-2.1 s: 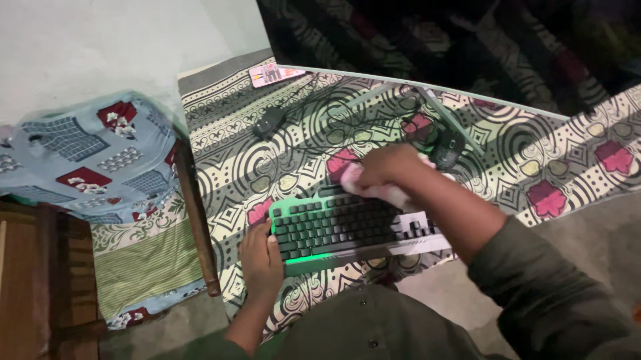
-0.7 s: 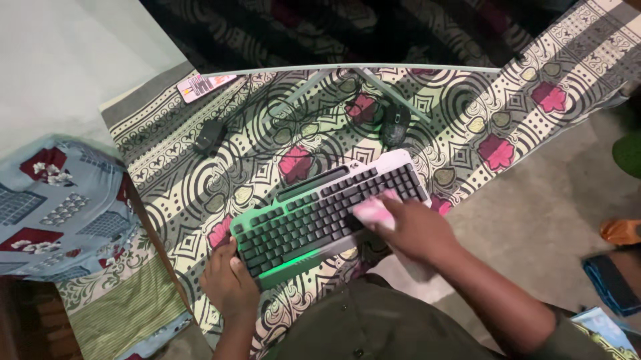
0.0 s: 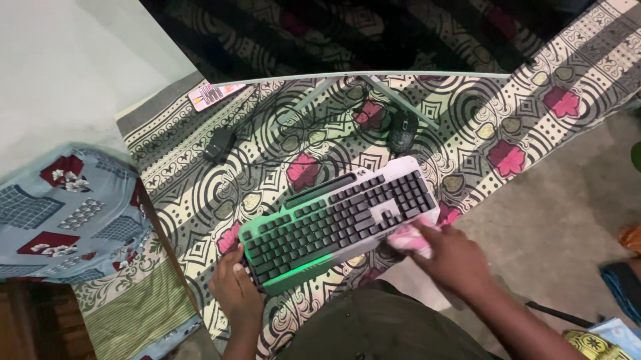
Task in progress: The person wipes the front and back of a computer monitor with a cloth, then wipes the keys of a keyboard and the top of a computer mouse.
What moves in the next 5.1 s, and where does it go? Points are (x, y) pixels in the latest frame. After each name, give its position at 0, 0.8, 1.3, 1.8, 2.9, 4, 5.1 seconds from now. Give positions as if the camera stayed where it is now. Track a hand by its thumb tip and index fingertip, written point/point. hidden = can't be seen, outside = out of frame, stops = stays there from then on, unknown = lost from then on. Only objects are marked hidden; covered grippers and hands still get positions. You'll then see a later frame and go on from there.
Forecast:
pink and white striped cloth: (418, 243) (377, 261) (390, 246) (432, 236) (443, 201) (438, 254) (442, 253)
green backlit keyboard: (339, 224) (339, 222) (338, 220) (345, 223) (336, 223) (326, 233) (330, 227)
left hand: (239, 266)/(240, 249) (241, 264)/(241, 245) (239, 265)/(240, 246) (245, 264)/(246, 246) (233, 245)/(246, 237) (216, 276)/(217, 248) (257, 297)/(232, 257)
right hand: (410, 257)/(413, 220) (378, 280)/(368, 239) (390, 262)/(387, 227) (423, 246)/(431, 216) (432, 178)/(423, 170) (430, 239)/(430, 189) (434, 237)/(430, 204)

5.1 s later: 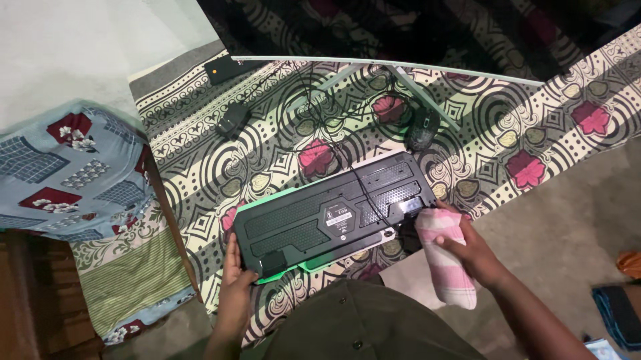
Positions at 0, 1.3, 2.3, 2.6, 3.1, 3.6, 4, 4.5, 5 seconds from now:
pink and white striped cloth: (446, 256) (437, 266) (441, 266) (389, 220) (339, 188) (322, 210) (282, 229) (378, 199) (390, 203)
left hand: (255, 273)/(235, 231) (280, 265)/(238, 229) (252, 256)/(240, 225) (260, 267)/(237, 228) (264, 273)/(241, 232) (265, 270)/(245, 229) (265, 270)/(244, 230) stops
right hand: (439, 240)/(441, 206) (411, 251)/(420, 202) (418, 251)/(419, 203) (374, 210)/(383, 171) (317, 187)/(320, 156) (307, 216)/(294, 183) (277, 246)/(250, 214) (364, 209)/(348, 180) (373, 201)/(369, 167)

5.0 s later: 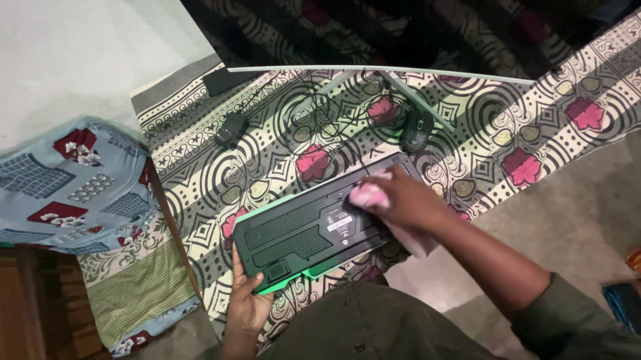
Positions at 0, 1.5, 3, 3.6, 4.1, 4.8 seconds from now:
pink and white striped cloth: (389, 208) (456, 276) (412, 192) (406, 195) (434, 228) (470, 278)
green backlit keyboard: (332, 222) (339, 233) (310, 211) (320, 221) (321, 227) (321, 227)
black computer mouse: (417, 131) (417, 131) (417, 131) (417, 131) (417, 131) (417, 149)
left hand: (262, 278)/(238, 238) (245, 284)/(248, 252) (205, 254)/(229, 235) (221, 215)/(240, 220) (333, 196)/(321, 170) (421, 145)/(402, 131)
right hand: (371, 207)/(367, 173) (444, 262)/(420, 226) (417, 178)/(413, 134) (394, 172)/(391, 180) (448, 208)/(434, 202) (491, 258)/(474, 243)

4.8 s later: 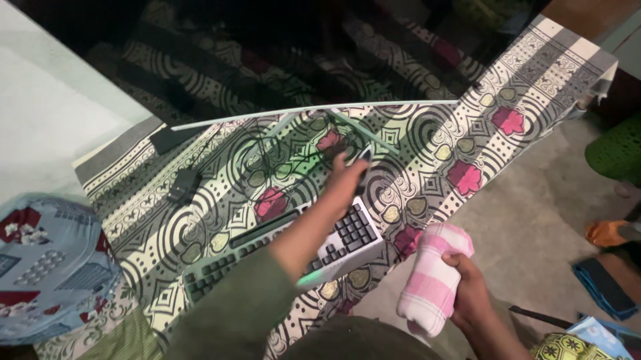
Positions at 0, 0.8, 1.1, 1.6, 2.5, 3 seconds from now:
pink and white striped cloth: (434, 279) (310, 266) (300, 283) (300, 264) (297, 264) (299, 257)
black computer mouse: (358, 168) (294, 286) (283, 246) hidden hidden hidden
left hand: (365, 163)/(348, 153) (270, 250)/(303, 236) (267, 241)/(284, 217) (287, 239)/(306, 222) (279, 228)/(294, 215) (277, 234)/(280, 208)
right hand: (447, 256)/(431, 245) (311, 281)/(296, 234) (305, 310)/(284, 264) (299, 278)/(281, 234) (302, 282)/(280, 236) (304, 276)/(281, 226)

